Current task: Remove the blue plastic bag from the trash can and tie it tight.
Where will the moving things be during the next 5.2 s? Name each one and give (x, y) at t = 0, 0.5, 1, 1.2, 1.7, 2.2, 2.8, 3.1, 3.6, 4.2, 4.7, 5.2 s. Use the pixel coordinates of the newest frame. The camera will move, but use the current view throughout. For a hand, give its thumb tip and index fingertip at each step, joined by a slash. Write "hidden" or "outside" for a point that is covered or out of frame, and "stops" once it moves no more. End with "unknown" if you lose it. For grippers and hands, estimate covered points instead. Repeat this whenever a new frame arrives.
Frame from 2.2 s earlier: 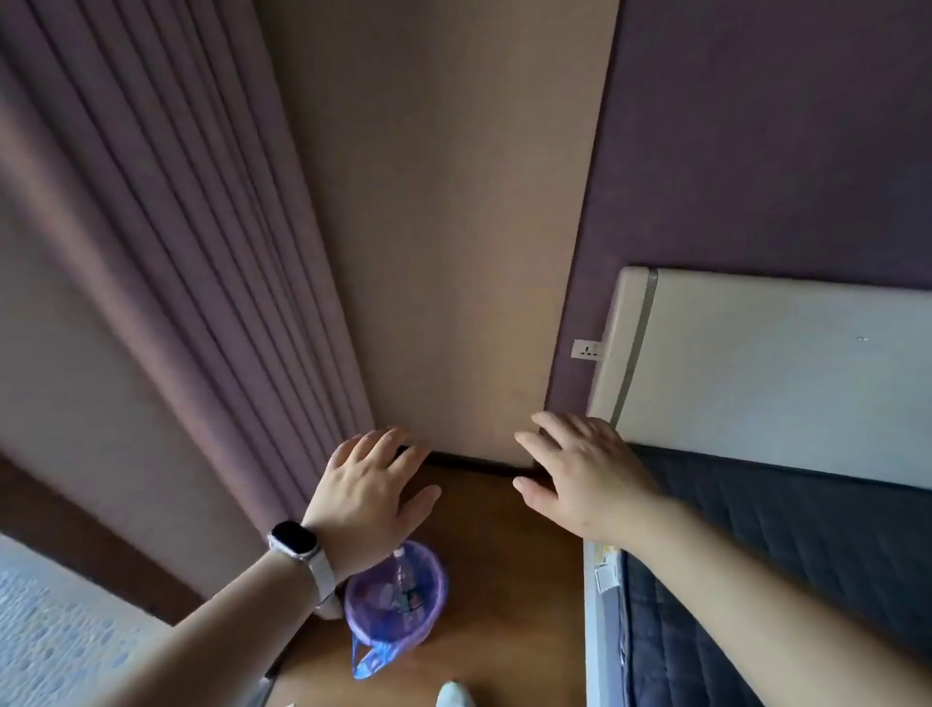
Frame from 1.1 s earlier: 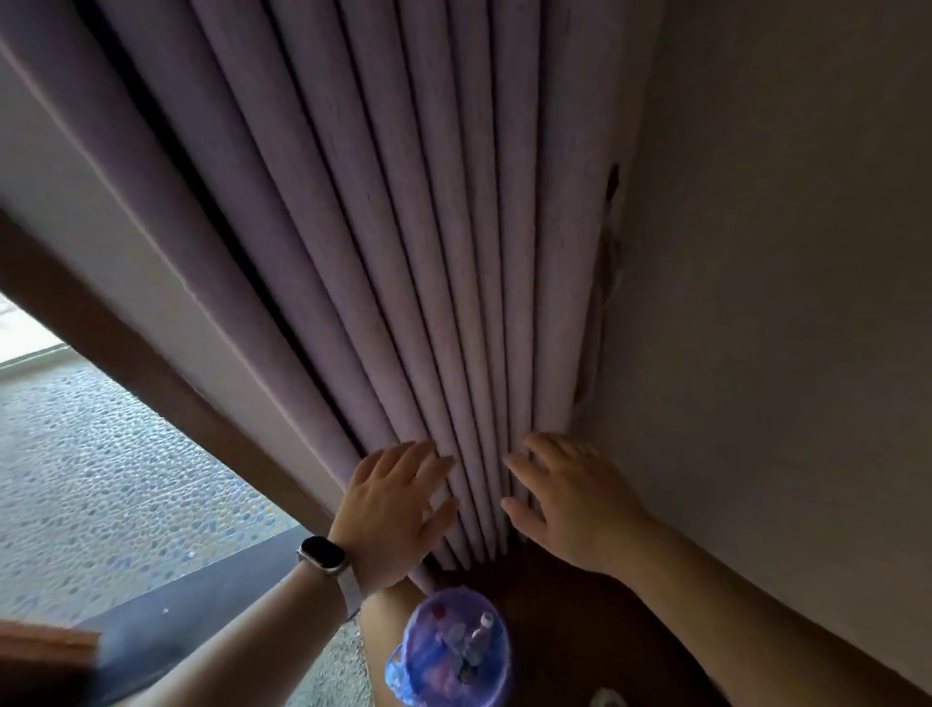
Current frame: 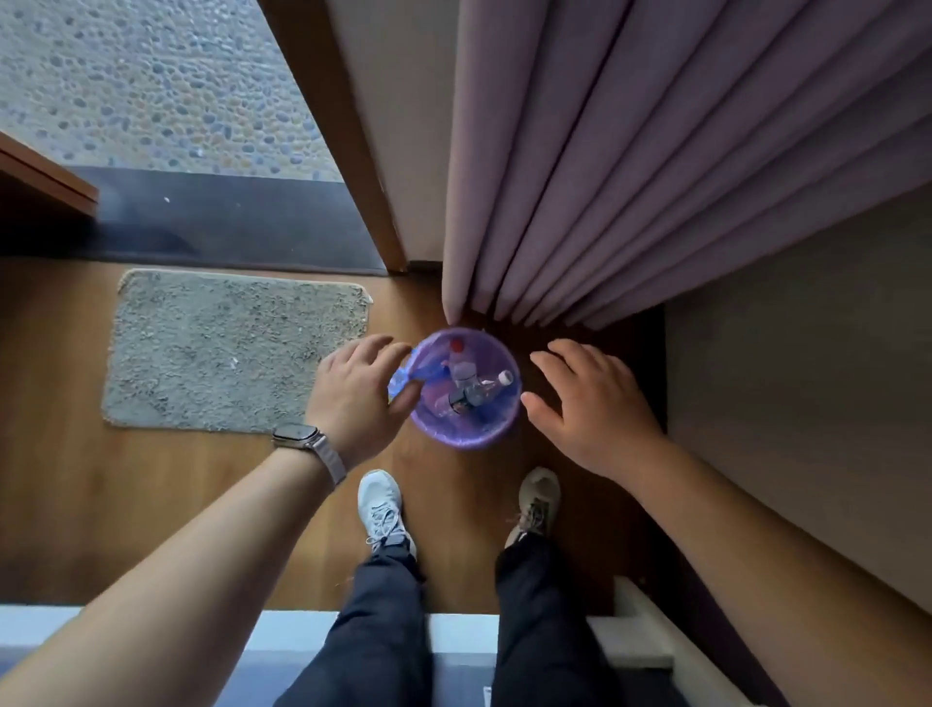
left hand: (418, 383)/(408, 357) (432, 403)/(419, 387) (410, 414)/(414, 390) (406, 412)/(402, 395) (400, 404)/(402, 405) (422, 398)/(418, 397) (402, 392)/(392, 400) (404, 382)/(395, 383) (414, 368)/(416, 366) (460, 394)/(455, 393) (449, 347)/(433, 337) (429, 338)/(430, 339)
right hand: (529, 396)/(541, 366) (526, 400)/(534, 379) (511, 431)/(520, 409) (502, 433)/(513, 418) (504, 424)/(507, 418) (505, 424)/(502, 422) (509, 412)/(510, 414) (513, 387)/(518, 388) (516, 380)/(503, 386) (507, 386)/(506, 385) (513, 373)/(522, 372) (526, 371)/(519, 372)

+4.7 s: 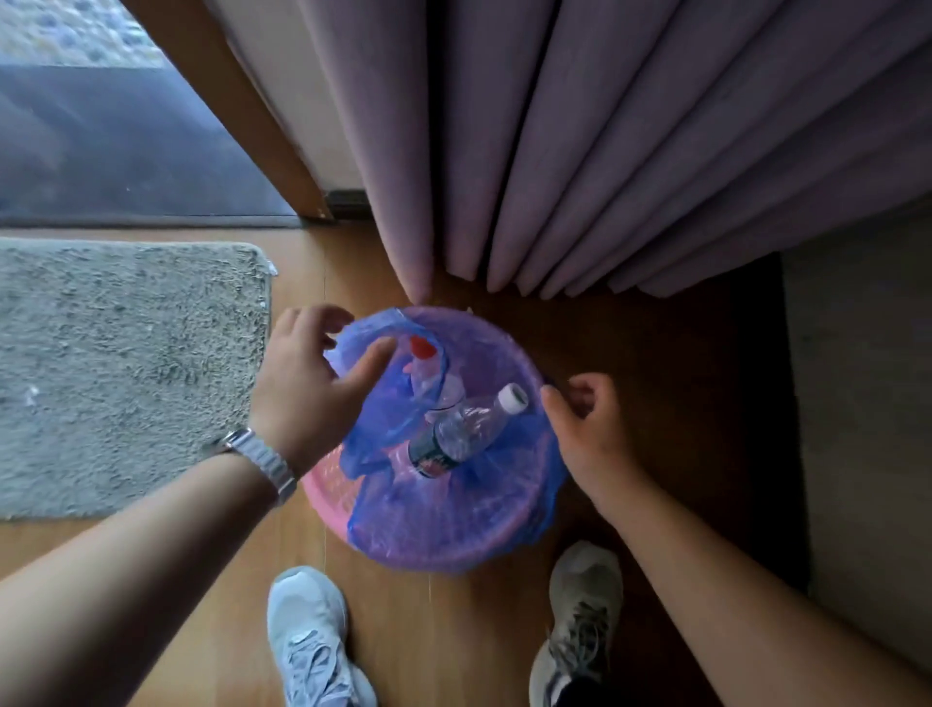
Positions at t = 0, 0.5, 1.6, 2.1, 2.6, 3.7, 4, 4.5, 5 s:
blue plastic trash bag: (449, 437) (446, 443) (465, 441) (466, 469) (436, 554) outside outside outside outside
left hand: (389, 345)/(354, 324) (350, 327)/(355, 328) (434, 558)/(422, 476) (420, 489)/(388, 495) (389, 504)/(386, 498) outside outside outside outside
right hand: (541, 390)/(559, 387) (569, 386)/(553, 389) (539, 527)/(554, 533) (542, 513)/(558, 538) (482, 552)/(481, 546) outside outside outside (585, 675)/outside

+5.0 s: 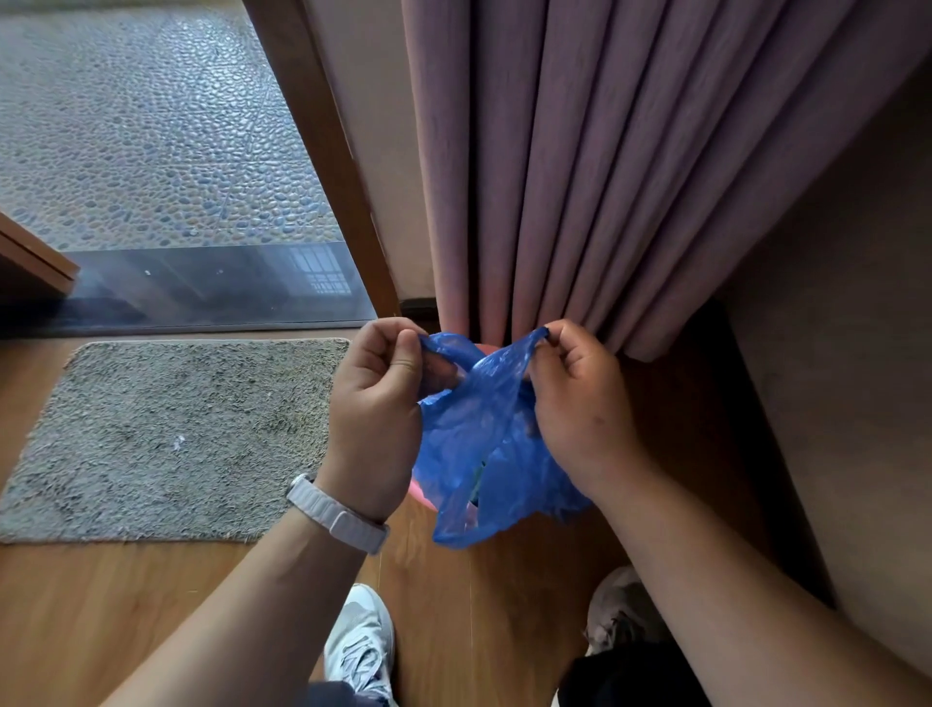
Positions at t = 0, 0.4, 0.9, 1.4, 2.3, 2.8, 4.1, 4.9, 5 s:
blue plastic trash bag: (488, 440) (505, 448) (507, 451) (495, 457) (485, 476) (506, 453) (516, 467) (491, 458) (491, 458)
left hand: (412, 332)/(427, 340) (531, 405)/(486, 352) (497, 390)/(474, 365) (496, 383)/(470, 358) (501, 405)/(483, 383) (514, 401)/(473, 377) (478, 393)/(470, 373) (477, 368)/(459, 367) (477, 363)/(448, 377)
right hand: (534, 338)/(526, 364) (526, 338)/(516, 361) (527, 348)/(517, 355) (509, 365)/(483, 349) (466, 392)/(454, 382) (532, 344)/(538, 362) (499, 397)/(500, 425) (491, 389)/(492, 360) (483, 397)/(494, 351)

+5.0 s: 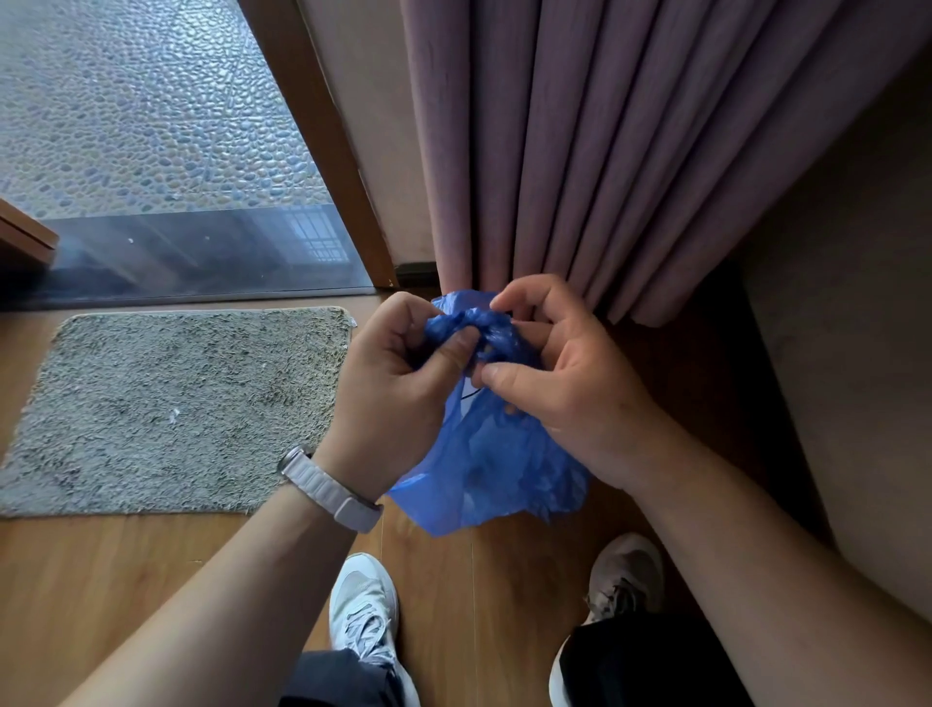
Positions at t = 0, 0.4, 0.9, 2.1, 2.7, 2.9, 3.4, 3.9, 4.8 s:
blue plastic trash bag: (488, 434) (488, 431) (484, 426) (506, 435) (496, 425) (472, 414) (459, 396) (473, 450) (485, 420)
left hand: (471, 329)/(440, 345) (463, 343)/(470, 326) (476, 339)/(477, 326) (437, 311)/(442, 316) (390, 339)/(387, 348) (364, 327)/(357, 346) (416, 314)/(424, 312) (454, 319)/(466, 312) (461, 325)/(487, 326)
right hand: (479, 367)/(490, 316) (499, 337)/(491, 326) (501, 335)/(487, 341) (581, 276)/(580, 286) (561, 332)/(570, 348) (587, 327)/(594, 344) (506, 331)/(504, 341) (470, 330)/(462, 339) (495, 315)/(489, 334)

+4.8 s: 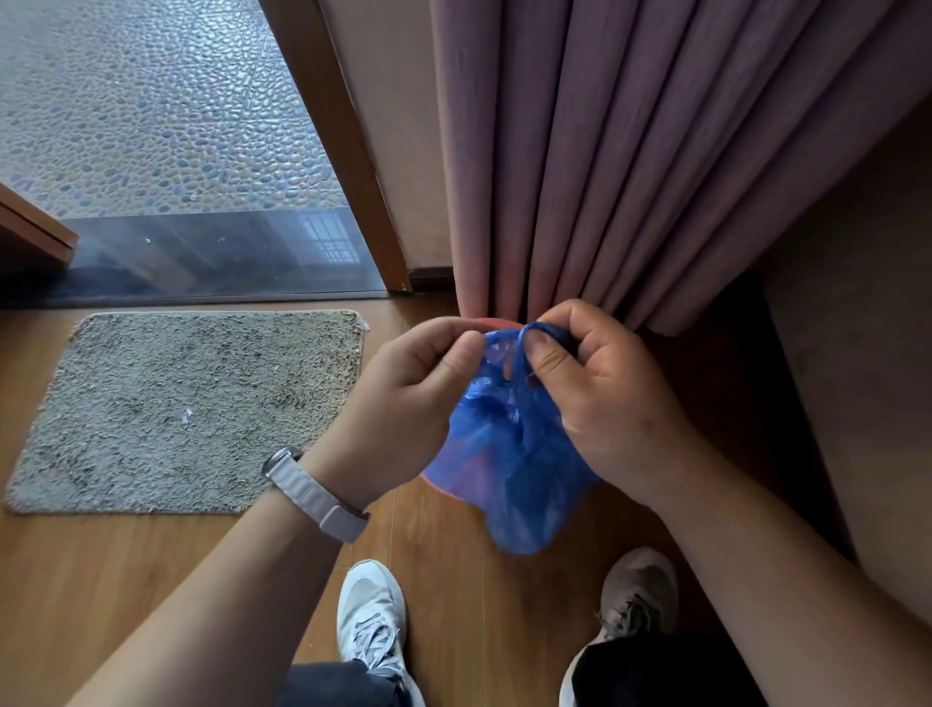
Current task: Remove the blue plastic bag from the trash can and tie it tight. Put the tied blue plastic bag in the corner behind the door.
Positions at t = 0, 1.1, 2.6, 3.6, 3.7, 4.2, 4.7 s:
blue plastic trash bag: (510, 440) (471, 274) hidden hidden hidden hidden hidden
left hand: (485, 341)/(512, 343) (445, 267)/(453, 257) unknown
right hand: (522, 332)/(515, 352) (470, 242)/(481, 230) unknown

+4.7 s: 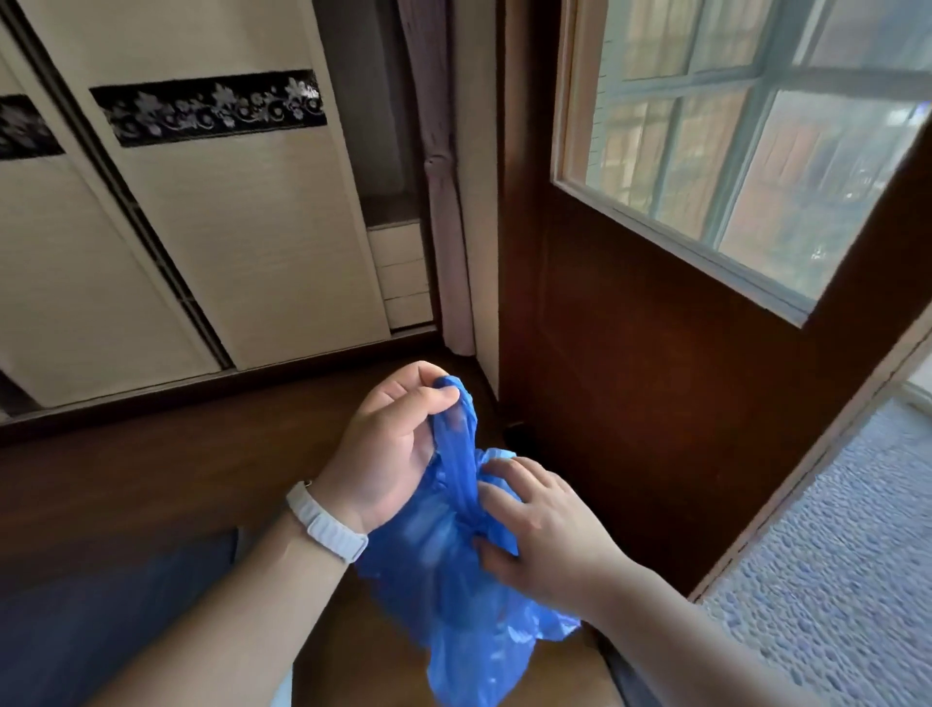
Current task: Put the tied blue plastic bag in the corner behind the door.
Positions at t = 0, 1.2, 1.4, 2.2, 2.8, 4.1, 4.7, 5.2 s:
blue plastic trash bag: (459, 561) (293, 278) (279, 259) (181, 232) (127, 230) outside outside outside
left hand: (450, 394)/(459, 400) (279, 207)/(277, 210) (267, 198)/(267, 200) (159, 175)/(160, 182) (100, 184)/(98, 179) outside outside outside
right hand: (475, 539)/(479, 496) (311, 283)/(310, 272) (295, 267)/(293, 258) (205, 235)/(204, 228) (141, 234)/(137, 230) outside outside outside

